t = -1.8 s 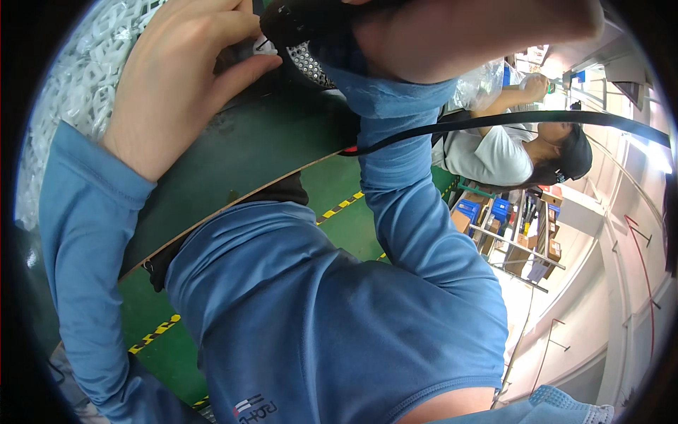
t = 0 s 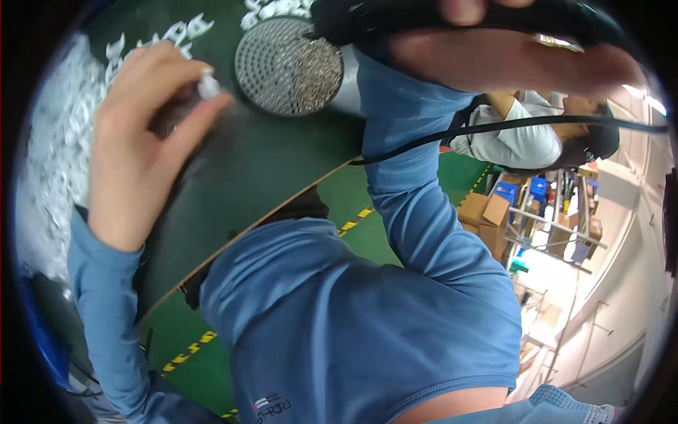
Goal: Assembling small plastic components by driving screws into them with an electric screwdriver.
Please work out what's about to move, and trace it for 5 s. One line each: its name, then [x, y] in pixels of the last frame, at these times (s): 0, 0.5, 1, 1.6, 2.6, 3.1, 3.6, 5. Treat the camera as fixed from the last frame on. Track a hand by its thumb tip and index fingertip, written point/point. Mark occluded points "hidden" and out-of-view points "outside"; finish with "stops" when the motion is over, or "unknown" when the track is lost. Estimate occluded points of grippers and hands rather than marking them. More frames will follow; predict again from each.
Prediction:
black electric screwdriver: [397, 16] outside outside stops
white forked plastic clip: hidden hidden [167, 12] [63, 90] [110, 48] [125, 56] [93, 65] [92, 69]
white oval plastic cap: hidden hidden hidden hidden hidden [280, 19] [350, 54] [214, 110]

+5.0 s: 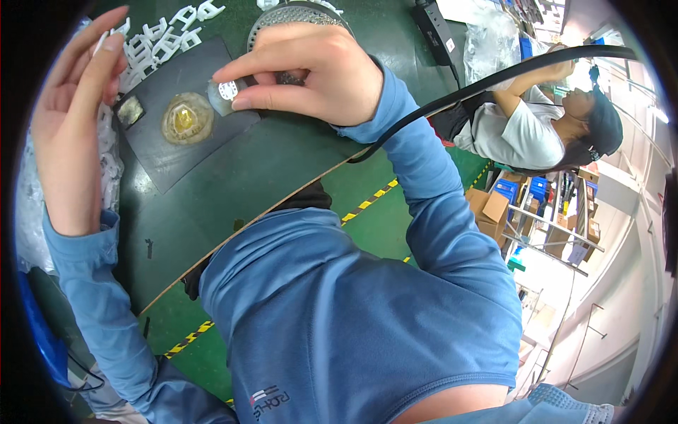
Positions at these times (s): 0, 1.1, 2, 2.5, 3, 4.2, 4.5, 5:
black electric screwdriver: outside outside hidden hidden hidden [321, 25] [318, 28] [316, 30]
white forked plastic clip: [102, 42] [206, 97] [211, 68] hidden hidden hidden hidden hidden
white oval plastic cap: [227, 90] hidden [199, 69] [233, 85] [227, 86] stops
small metal screw: hidden hidden hidden hidden hidden [200, 73] [212, 66] [214, 66]
left hand: [117, 47]/[127, 25] [193, 89]/[200, 27] [158, 112]/[186, 43] [164, 70]/[162, 39] [211, 106]/[216, 51] [190, 84]/[186, 69] stops
right hand: [242, 107]/[230, 88] [213, 127]/[180, 91] [205, 101]/[201, 48] [236, 107]/[237, 74] outside unknown

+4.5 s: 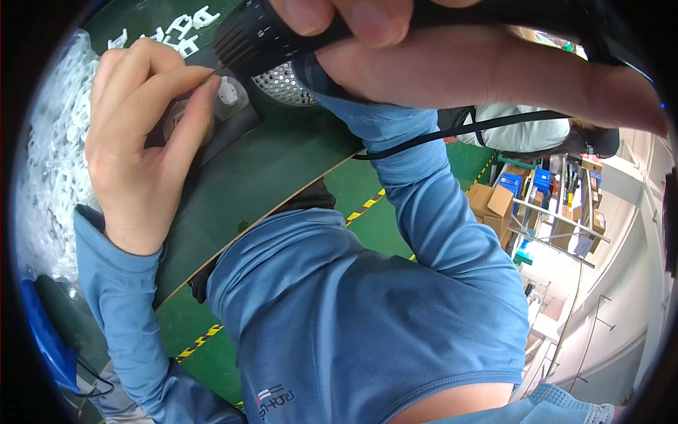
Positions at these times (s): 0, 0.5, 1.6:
black electric screwdriver: [312, 32] [311, 33] [326, 26]
left hand: [192, 90]/[190, 75] [192, 91]/[190, 76] [220, 106]/[212, 74]

